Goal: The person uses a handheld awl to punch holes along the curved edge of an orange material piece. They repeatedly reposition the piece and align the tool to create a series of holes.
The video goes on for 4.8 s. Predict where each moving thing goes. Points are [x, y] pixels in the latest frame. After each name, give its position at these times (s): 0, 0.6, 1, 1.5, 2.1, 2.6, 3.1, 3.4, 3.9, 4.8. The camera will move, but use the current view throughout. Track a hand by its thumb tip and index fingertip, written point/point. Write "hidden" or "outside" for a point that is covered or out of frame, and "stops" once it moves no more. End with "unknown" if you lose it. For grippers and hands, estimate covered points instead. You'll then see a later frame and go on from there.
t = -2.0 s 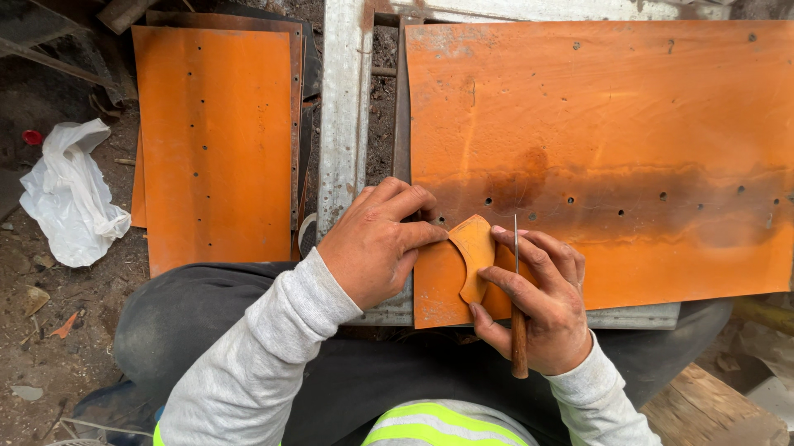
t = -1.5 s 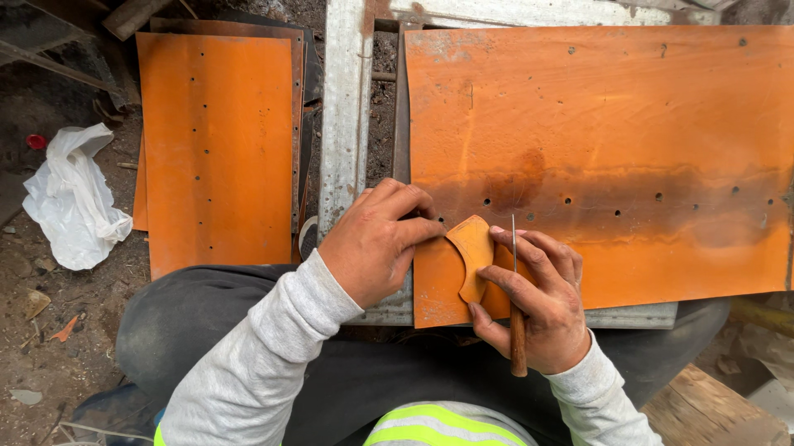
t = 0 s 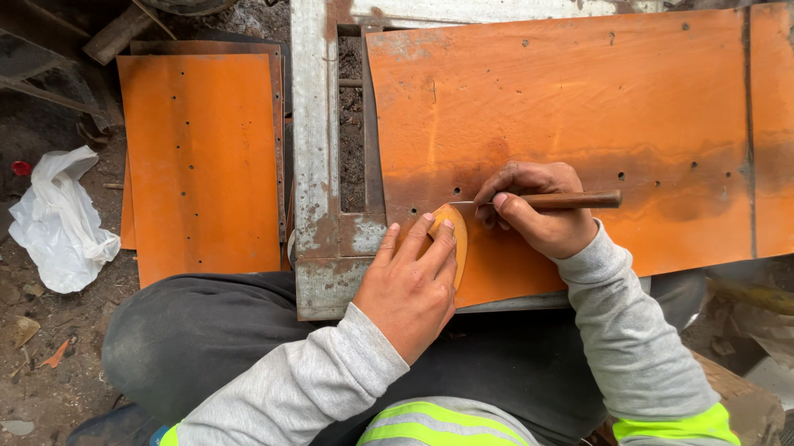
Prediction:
wooden-handled awl: [546, 201] [540, 203] [534, 224] [541, 271] [523, 349] [530, 386] [496, 383] [482, 381] [511, 374] [468, 140]
small curved orange template piece: [453, 243] [452, 243] [452, 241] [454, 249] [452, 252] [450, 254] [451, 252] [450, 251] [445, 252] [440, 231]
left hand: [447, 295]/[449, 236] [445, 292]/[448, 237] [446, 300]/[447, 244] [450, 300]/[452, 248] [448, 297]/[449, 244] [444, 299]/[449, 251] [441, 285]/[448, 267] [439, 290]/[450, 262] [436, 284]/[448, 259] [472, 272]/[457, 260]
right hand: [499, 197]/[483, 200] [495, 201]/[479, 205] [495, 214]/[478, 212] [507, 250]/[487, 245] [496, 314]/[481, 306] [493, 352]/[478, 344] [469, 344]/[456, 331] [460, 341]/[450, 330] [481, 338]/[470, 331] [437, 182]/[434, 187]

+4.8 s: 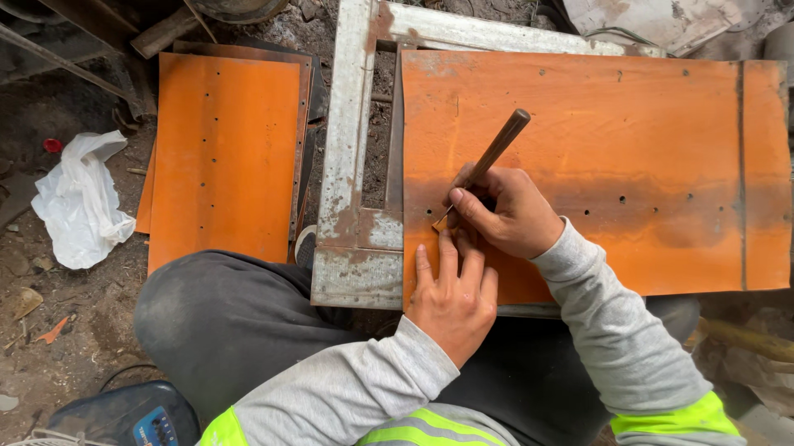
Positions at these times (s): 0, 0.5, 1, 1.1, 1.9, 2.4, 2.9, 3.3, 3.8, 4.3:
wooden-handled awl: [488, 161] [485, 161] [523, 157] [533, 154] [494, 234] [483, 224] [468, 227] [595, 291] [606, 304] [628, 314]
small curved orange template piece: [454, 244] [453, 239] [458, 240] [458, 238] [462, 260] [461, 257] [459, 260] [463, 262] [446, 288] [450, 296]
left hand: [481, 285]/[468, 273] [479, 278]/[470, 267] [475, 279]/[465, 262] [473, 280]/[464, 260] [466, 290]/[438, 240] [470, 290]/[436, 230] [471, 288]/[431, 225] [468, 292]/[455, 227] [445, 322]/[438, 267] [458, 325]/[419, 280]
right hand: [455, 196]/[452, 202] [451, 195]/[453, 198] [489, 181]/[485, 190] [494, 176]/[489, 185] [467, 259]/[468, 263] [460, 259]/[461, 255] [452, 241]/[450, 234] [552, 263]/[540, 254] [570, 275]/[548, 262] [592, 286]/[573, 272]

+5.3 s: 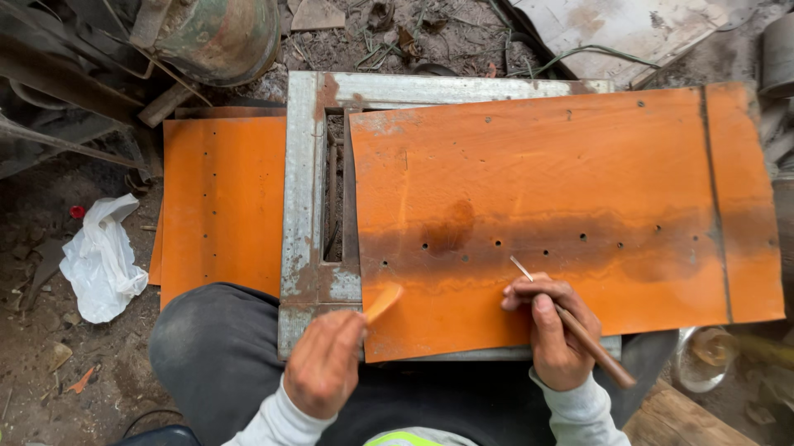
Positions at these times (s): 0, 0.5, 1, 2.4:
wooden-handled awl: [576, 327] [473, 346] [463, 361] [457, 352]
small curved orange template piece: [381, 305] [457, 303] [446, 306] [444, 299]
left hand: [361, 324]/[362, 308] [410, 245]/[422, 227] [388, 259]/[406, 250] [388, 262]/[414, 242]
right hand: [541, 299]/[524, 290] [455, 325]/[465, 312] [439, 346]/[448, 322] [432, 339]/[444, 316]

